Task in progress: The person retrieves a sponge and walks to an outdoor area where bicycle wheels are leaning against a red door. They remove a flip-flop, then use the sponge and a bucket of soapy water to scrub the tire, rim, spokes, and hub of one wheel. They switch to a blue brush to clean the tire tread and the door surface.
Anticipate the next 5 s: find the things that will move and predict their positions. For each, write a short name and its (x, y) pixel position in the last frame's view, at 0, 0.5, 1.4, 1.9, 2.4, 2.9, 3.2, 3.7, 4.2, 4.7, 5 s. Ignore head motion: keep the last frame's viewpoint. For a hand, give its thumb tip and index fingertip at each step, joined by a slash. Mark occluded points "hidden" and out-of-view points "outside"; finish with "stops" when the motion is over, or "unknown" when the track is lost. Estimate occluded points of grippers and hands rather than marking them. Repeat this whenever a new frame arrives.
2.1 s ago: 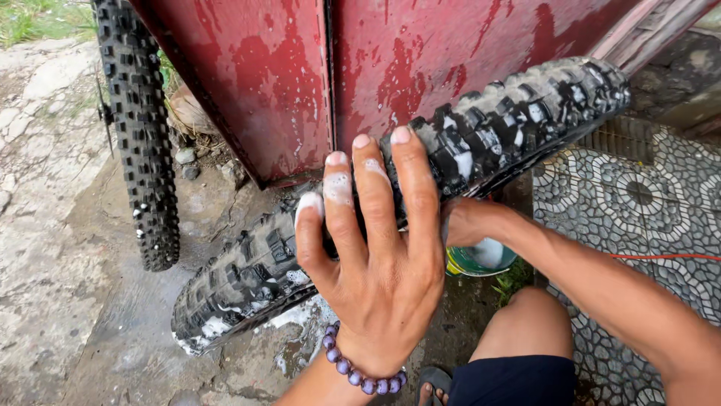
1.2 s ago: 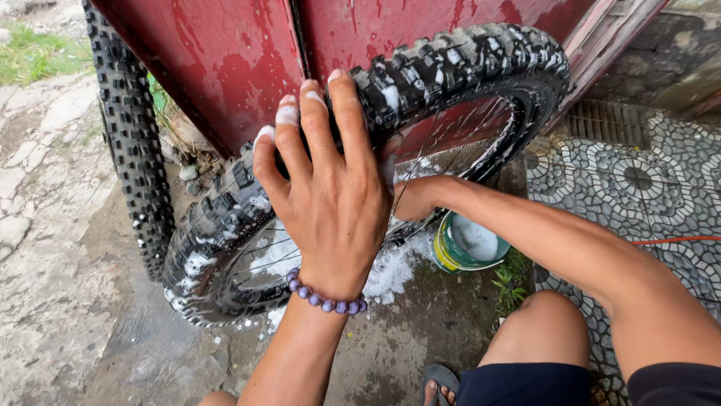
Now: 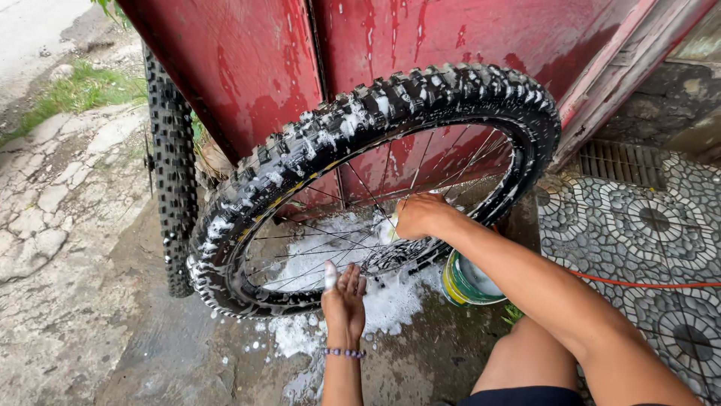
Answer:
soapy Maxxis bicycle wheel: (374, 201) (343, 198) (352, 212) (356, 211) (370, 212) (365, 211) (369, 208) (367, 210) (369, 211) (369, 209) (322, 210)
rectangular yellow-green sponge: (390, 228) (367, 218) (369, 225) (370, 239) (388, 237) (375, 236) (376, 238) (377, 234) (376, 237) (377, 237) (368, 216)
left hand: (326, 274)/(339, 274) (316, 264)/(312, 268) (352, 235)/(336, 233) (342, 252)/(330, 260) (356, 250)/(337, 256) (355, 250)/(335, 257) (359, 251)/(338, 256) (356, 253)/(332, 257) (358, 251)/(336, 254) (358, 245)/(334, 252) (339, 238)/(305, 243)
right hand: (412, 226)/(413, 223) (397, 222)/(371, 220) (386, 240)/(374, 225) (403, 237)/(378, 239) (406, 237)/(382, 238) (403, 236)/(393, 231) (399, 235)/(379, 236) (401, 235)/(392, 227) (398, 236)/(378, 234) (393, 226)/(381, 220) (391, 214)/(376, 204)

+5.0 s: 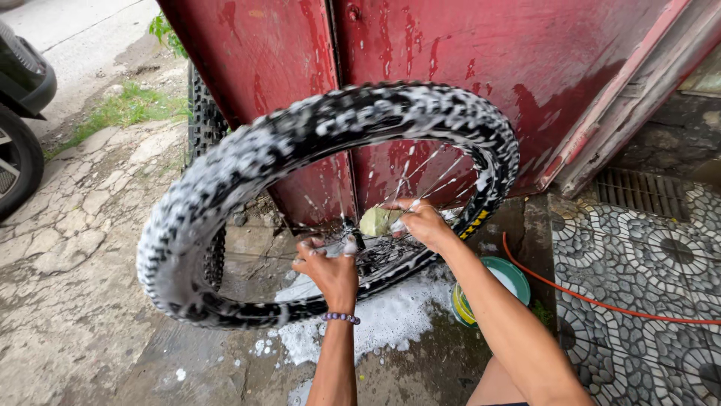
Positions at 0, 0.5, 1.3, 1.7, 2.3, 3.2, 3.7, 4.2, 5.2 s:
soapy Maxxis bicycle wheel: (336, 212) (336, 215) (387, 201) (390, 199) (384, 199) (385, 199) (386, 200) (387, 208) (352, 209)
rectangular yellow-green sponge: (379, 221) (407, 234) (397, 216) (394, 222) (389, 222) (390, 222) (389, 225) (394, 226) (399, 218)
left hand: (350, 238)/(318, 241) (370, 243)/(345, 228) (353, 248)/(343, 247) (363, 248)/(358, 243) (353, 244)/(349, 239) (361, 241)/(356, 238) (358, 243)/(352, 246) (359, 248)/(348, 252) (350, 273)/(342, 269)
right hand: (401, 220)/(386, 210) (434, 238)/(419, 223) (417, 228)/(401, 214) (413, 226)/(399, 225) (410, 222)/(399, 223) (409, 223)/(398, 218) (407, 226)/(413, 228) (402, 231)/(387, 219) (418, 236)/(404, 223)

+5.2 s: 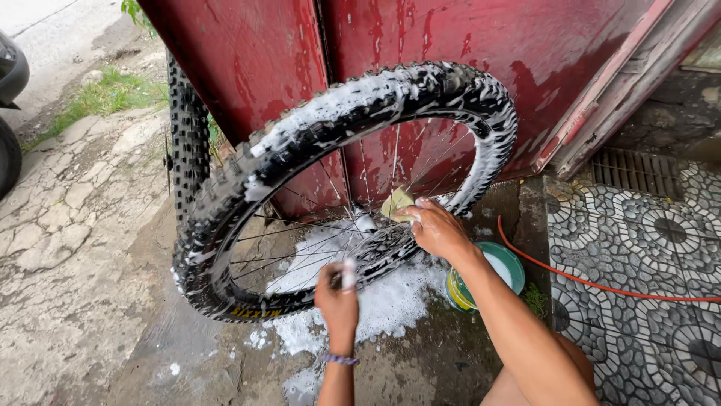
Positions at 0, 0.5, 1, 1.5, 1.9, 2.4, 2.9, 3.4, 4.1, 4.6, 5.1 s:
soapy Maxxis bicycle wheel: (349, 197) (364, 200) (379, 205) (384, 188) (380, 180) (369, 182) (364, 179) (347, 177) (355, 175) (342, 186) (339, 179)
rectangular yellow-green sponge: (398, 205) (406, 212) (444, 234) (391, 213) (400, 199) (399, 192) (502, 193) hidden hidden (490, 284) (490, 284)
small worn yellow sponge: hidden hidden hidden hidden hidden hidden hidden hidden hidden (486, 254) (375, 192)
left hand: (348, 262)/(340, 258) (322, 243)/(311, 247) (354, 220)/(319, 215) (363, 209)/(331, 198) (359, 206)/(328, 193) (360, 197)/(324, 191) (355, 195)/(321, 192) (345, 199)/(320, 200) (344, 206)/(307, 207) (335, 198)/(295, 199) (337, 189)/(296, 186)
right hand: (418, 223)/(403, 210) (427, 234)/(412, 219) (449, 238)/(446, 225) (402, 214)/(399, 214) (413, 213)/(407, 200) (402, 213)/(400, 193) (505, 203)/(515, 195) (479, 271)/(476, 272) (486, 278)/(483, 275) (493, 240)/(493, 237) (388, 193)/(379, 181)

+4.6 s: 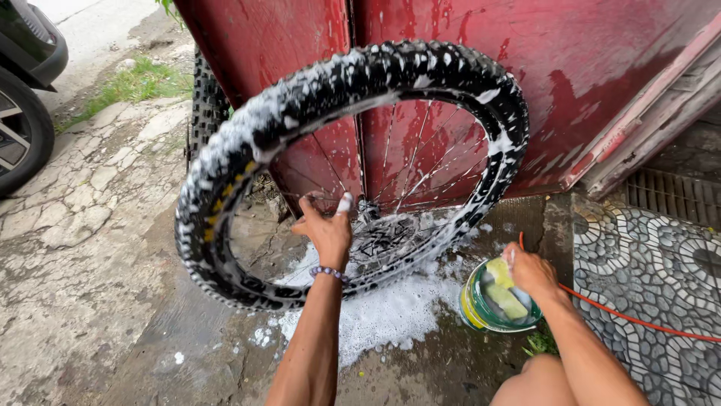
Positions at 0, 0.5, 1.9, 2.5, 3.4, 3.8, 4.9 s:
soapy Maxxis bicycle wheel: (355, 186) (352, 179) (358, 181) (376, 179) (380, 185) (391, 191) (387, 188)
small worn yellow sponge: (500, 271) (388, 194) hidden (398, 221) (434, 225) (437, 240) (407, 207)
left hand: (347, 198)/(307, 195) (350, 188)/(310, 182) (364, 188)/(324, 178) (371, 205)/(335, 192) (348, 199)/(323, 211) (354, 199)/(325, 205) (357, 199)/(328, 205)
right hand: (509, 256)/(509, 253) (401, 197)/(393, 184) (387, 237)/(396, 213) (412, 234)/(406, 224) (443, 223)/(437, 213) (454, 228)/(445, 226) (421, 217)/(420, 201)

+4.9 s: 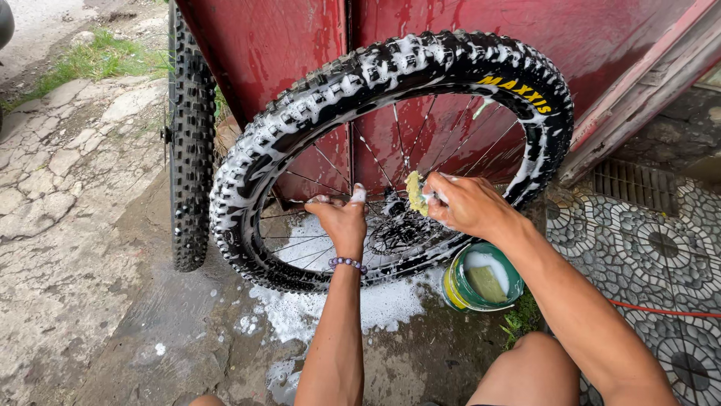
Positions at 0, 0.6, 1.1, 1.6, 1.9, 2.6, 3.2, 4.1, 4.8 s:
small worn yellow sponge: (417, 193) (393, 210) (393, 213) (393, 216) hidden hidden hidden (416, 214) (412, 206)
right hand: (431, 202)/(429, 187) (408, 214)/(393, 205) (408, 208)/(394, 207) (409, 217)/(392, 209) (415, 237)/(397, 218) (417, 231)/(397, 215) (421, 221)/(404, 213) (412, 233)/(408, 207) (420, 207)/(409, 201)

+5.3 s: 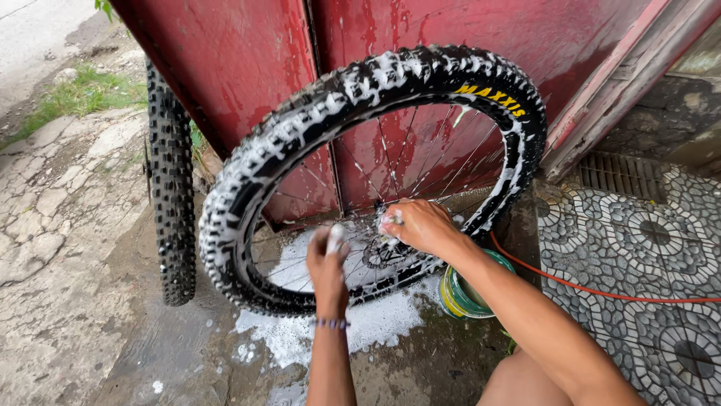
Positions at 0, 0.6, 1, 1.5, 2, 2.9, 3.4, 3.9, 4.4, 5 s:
soapy Maxxis bicycle wheel: (373, 189) (368, 204) (365, 203) (366, 183) (368, 184) (378, 182) (385, 182) (376, 182) (376, 182) (377, 229)
small worn yellow sponge: (389, 221) (405, 230) (423, 237) (407, 202) (378, 216) hidden hidden hidden (398, 204) (523, 244)
left hand: (337, 242)/(329, 235) (318, 259)/(311, 255) (390, 199)/(365, 191) (391, 175)/(370, 169) (346, 231)/(327, 229) (369, 207)/(362, 211) (380, 206)/(370, 210) (372, 208)/(364, 212) (368, 211)/(362, 215) (365, 256)/(362, 262)
right hand: (386, 229)/(388, 223) (420, 234)/(419, 223) (422, 237)/(421, 230) (406, 213)/(411, 197) (391, 217)/(383, 207) (400, 241)/(397, 223) (402, 240)/(397, 219) (396, 236)/(390, 221) (421, 201)/(415, 201) (524, 259)/(533, 241)

